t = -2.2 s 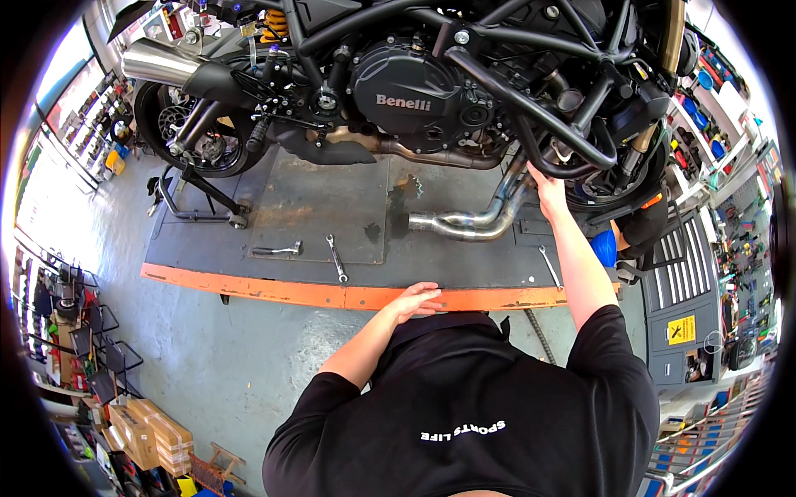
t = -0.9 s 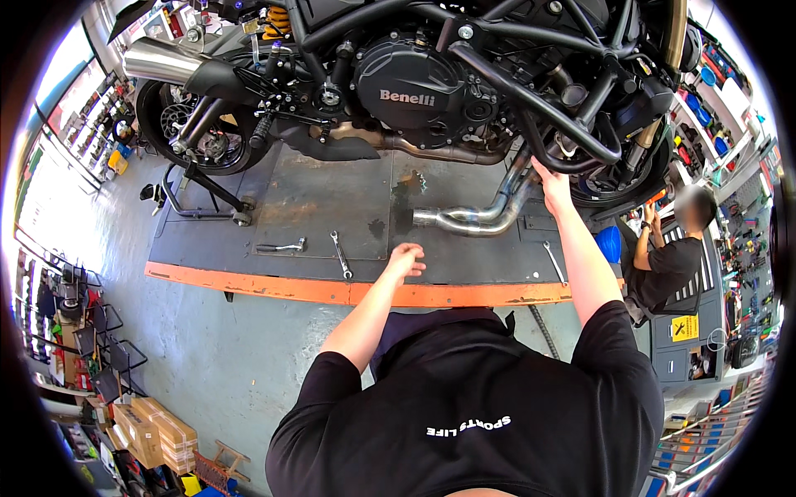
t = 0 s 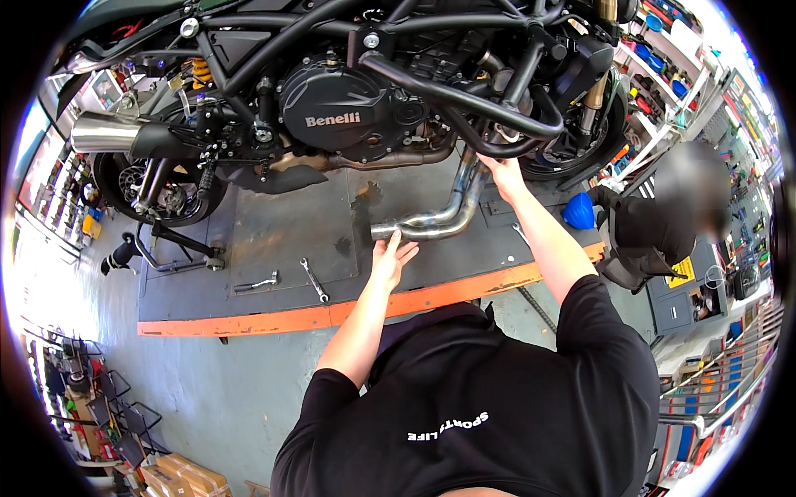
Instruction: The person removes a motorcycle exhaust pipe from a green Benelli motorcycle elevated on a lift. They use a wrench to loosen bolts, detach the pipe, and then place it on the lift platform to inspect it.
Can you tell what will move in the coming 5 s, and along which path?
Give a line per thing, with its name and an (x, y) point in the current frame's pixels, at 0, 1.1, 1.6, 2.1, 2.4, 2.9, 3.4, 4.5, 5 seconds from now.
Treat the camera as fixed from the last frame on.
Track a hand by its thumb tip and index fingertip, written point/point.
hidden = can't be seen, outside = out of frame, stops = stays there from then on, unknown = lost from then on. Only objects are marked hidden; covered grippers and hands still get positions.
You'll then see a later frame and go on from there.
steel two-into-one exhaust header pipe: (458, 211) (449, 224) (453, 238) (446, 269) (444, 300) (523, 336) (648, 388) (703, 427) (698, 426)
left hand: (398, 231)/(398, 231) (388, 242)/(386, 244) (387, 253)/(383, 259) (377, 286)/(374, 287) (373, 309)/(371, 303) (433, 348)/(426, 319) (399, 404)/(393, 390) (351, 422)/(347, 410) (333, 426)/(329, 414)
right hand: (479, 153)/(482, 143) (472, 177)/(476, 170) (474, 193)/(480, 186) (468, 239)/(476, 232) (474, 279)/(484, 268) (578, 309)/(587, 311) (728, 347)/(723, 349) unknown

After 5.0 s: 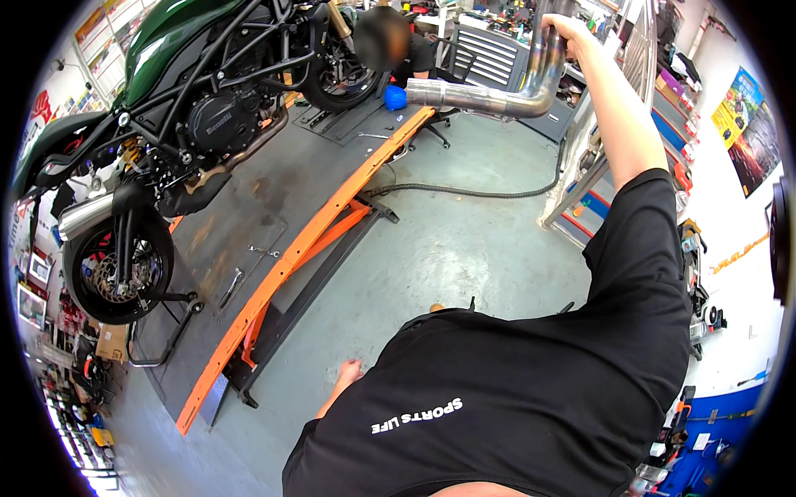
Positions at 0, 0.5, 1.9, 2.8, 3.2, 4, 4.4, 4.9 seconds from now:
steel two-into-one exhaust header pipe: (539, 87) (452, 92) (359, 129) (357, 111) (352, 110) (382, 184) (435, 239) (416, 207)
left hand: (362, 359)/(354, 358) (365, 363)/(359, 363) (344, 326)/(333, 330) (353, 326)/(343, 330) (363, 344)/(352, 347) (381, 386)/(373, 386) (387, 372)/(381, 373) (432, 336)/(430, 343)
right hand: (540, 23)/(543, 27) (443, 18)/(448, 23) (339, 88)/(343, 81) (337, 66)/(340, 65) (326, 64)/(329, 63) (367, 129)/(369, 129) (432, 201)/(434, 199) (416, 175)/(417, 173)

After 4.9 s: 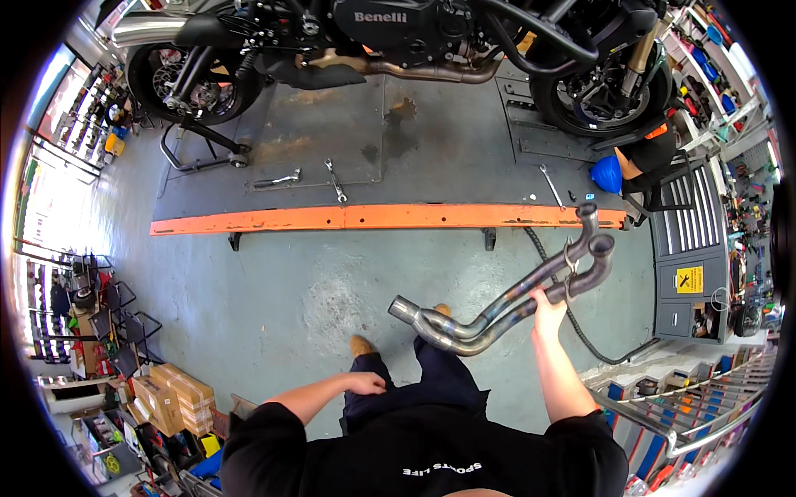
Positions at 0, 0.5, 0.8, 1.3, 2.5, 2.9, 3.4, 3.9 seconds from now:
steel two-into-one exhaust header pipe: (500, 316) (497, 253) (490, 274) (465, 270) (467, 269) (472, 271) (480, 277) (496, 290)
left hand: (384, 395)/(379, 393) (465, 384)/(463, 379) (442, 351)/(443, 352) (422, 265)/(427, 270) (405, 261)/(407, 261) (402, 269)/(407, 263) (409, 266)/(412, 264) (410, 265)/(412, 264)
right hand: (536, 291)/(540, 289) (546, 219)/(549, 213) (541, 242)/(546, 237) (493, 270)/(500, 266) (479, 269)/(486, 269) (488, 270)/(492, 272) (503, 272)/(507, 274) (550, 263)/(553, 265)

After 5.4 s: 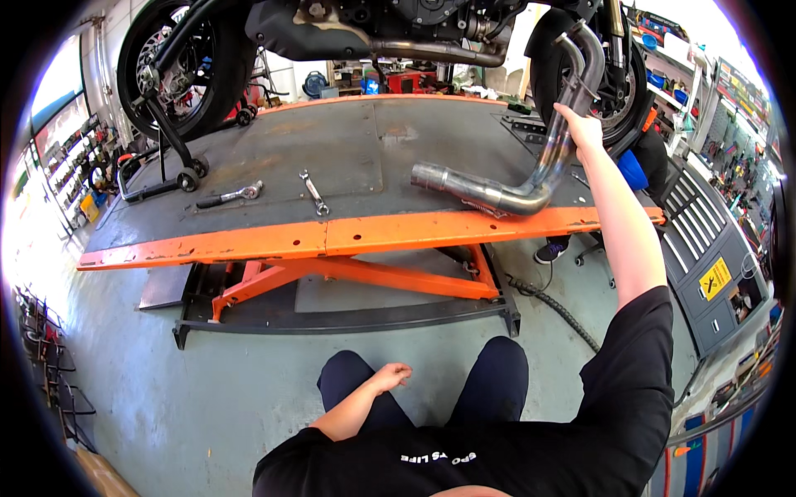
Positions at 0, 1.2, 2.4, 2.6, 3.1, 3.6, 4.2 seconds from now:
steel two-into-one exhaust header pipe: (545, 176) (549, 172) (560, 145) (555, 160) (550, 145) (548, 155) (543, 170)
left hand: (410, 372)/(412, 372) (461, 227)/(465, 197) (468, 221)/(465, 185) (468, 220)/(466, 188) (466, 220)/(465, 185) (466, 221)/(465, 186) (464, 224)/(460, 197)
right hand: (556, 107)/(566, 117) (546, 115)/(557, 115) (452, 83)/(465, 62) (390, 86)/(387, 53) (455, 85)/(462, 58) (425, 79)/(435, 52) (384, 79)/(396, 49)

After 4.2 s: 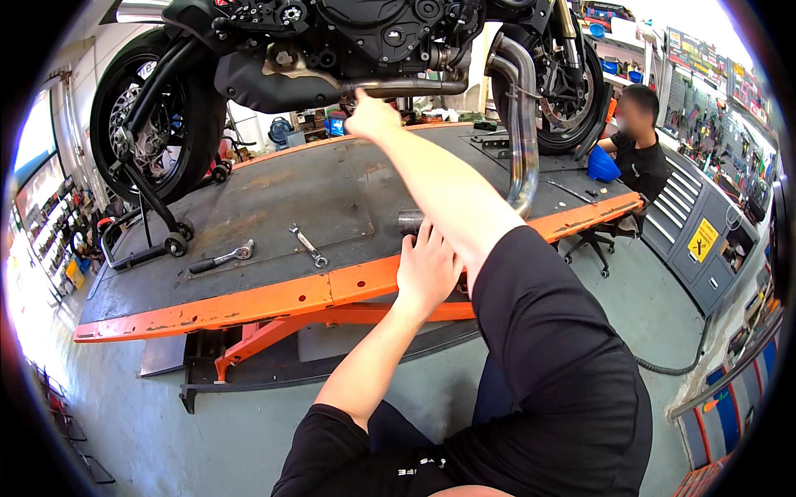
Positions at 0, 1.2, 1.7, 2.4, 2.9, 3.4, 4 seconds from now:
steel two-into-one exhaust header pipe: (524, 186) (529, 185) (533, 175) (533, 171) (528, 167) stops
right hand: (357, 122)/(363, 89) (458, 221)/(452, 207) (474, 218)/(483, 203) (480, 224)/(488, 208) stops

